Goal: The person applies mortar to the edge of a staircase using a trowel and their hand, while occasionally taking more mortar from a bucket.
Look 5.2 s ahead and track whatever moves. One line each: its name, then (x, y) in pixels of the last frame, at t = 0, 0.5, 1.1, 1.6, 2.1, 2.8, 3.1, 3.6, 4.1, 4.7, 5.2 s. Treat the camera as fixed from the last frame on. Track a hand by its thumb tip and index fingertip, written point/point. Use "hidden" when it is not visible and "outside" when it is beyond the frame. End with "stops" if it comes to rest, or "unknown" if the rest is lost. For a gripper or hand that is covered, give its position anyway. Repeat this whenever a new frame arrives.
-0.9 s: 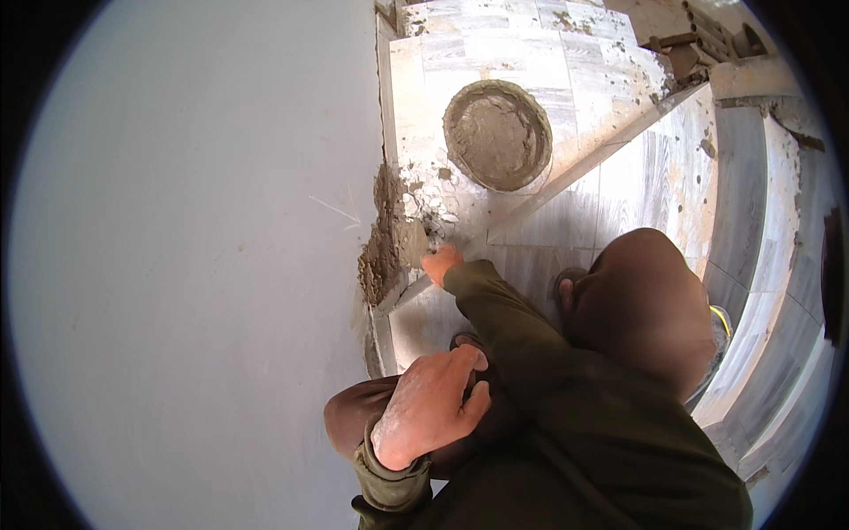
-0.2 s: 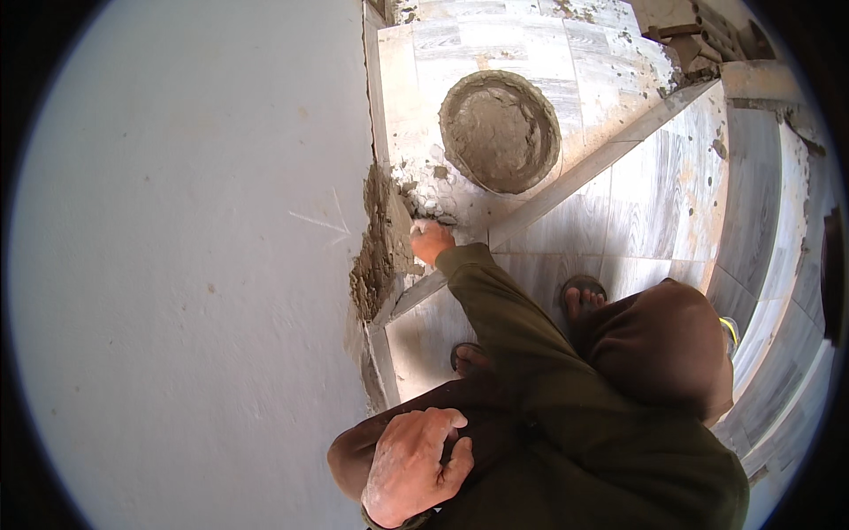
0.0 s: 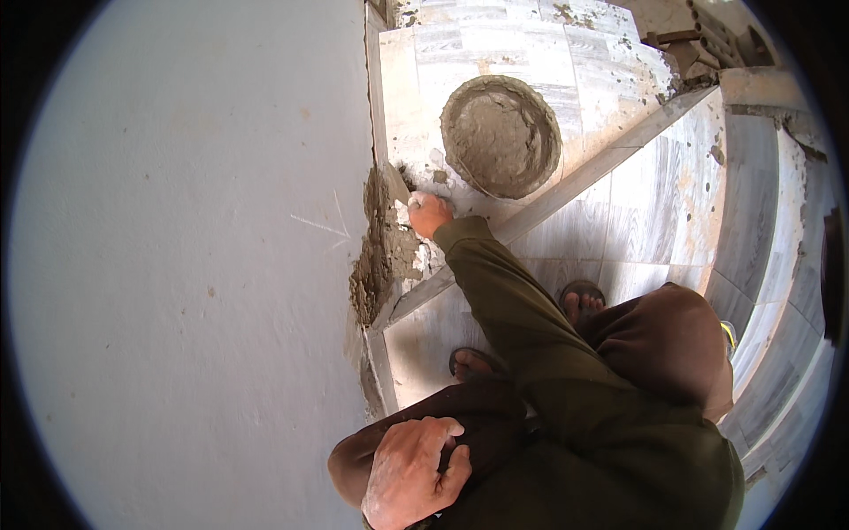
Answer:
pointed metal trowel: (399, 188) (392, 183) (370, 202) (402, 168) (391, 177) (399, 181) (389, 177) (387, 202) (402, 194) (389, 220) (396, 195)
left hand: (461, 449)/(459, 432) (445, 446)/(439, 429) (449, 439)/(443, 421) (453, 439)/(443, 420) (449, 439)/(440, 421) (448, 430)/(438, 412) (453, 428)/(443, 410) (453, 429)/(445, 410) unknown
right hand: (410, 206)/(410, 201) (404, 188)/(411, 188) (371, 237)/(374, 236) (409, 184)/(412, 177) (400, 190)/(404, 183) (411, 197)/(413, 184) (402, 192)/(402, 179) (405, 222)/(402, 211) (415, 212)/(416, 200) (411, 232)/(409, 218) (408, 213)/(405, 199)

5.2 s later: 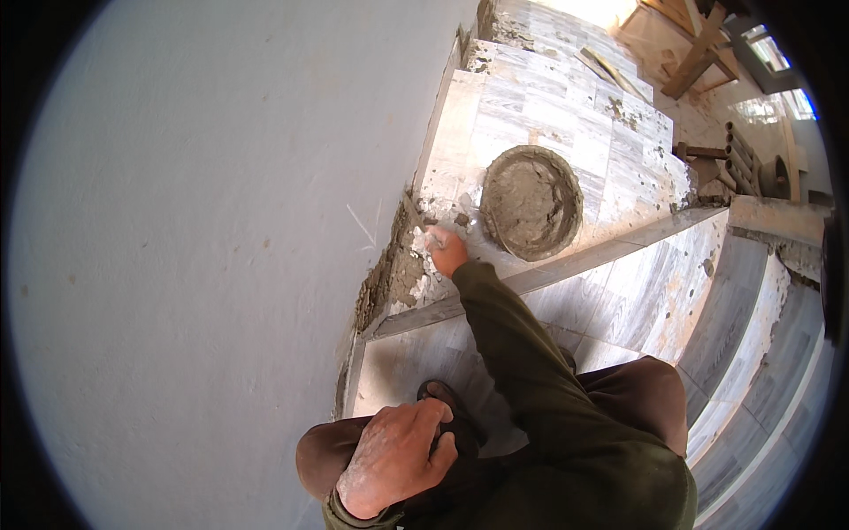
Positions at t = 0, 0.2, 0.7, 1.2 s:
pointed metal trowel: (419, 223) (406, 244) (476, 89) (572, 188)
left hand: (447, 438)/(441, 420) (453, 435)/(448, 417) (476, 438)/(475, 419) (451, 426)/(446, 408)
right hand: (425, 242)/(426, 229) (420, 268)/(421, 254) (503, 122)/(500, 112) (590, 223)/(590, 196)

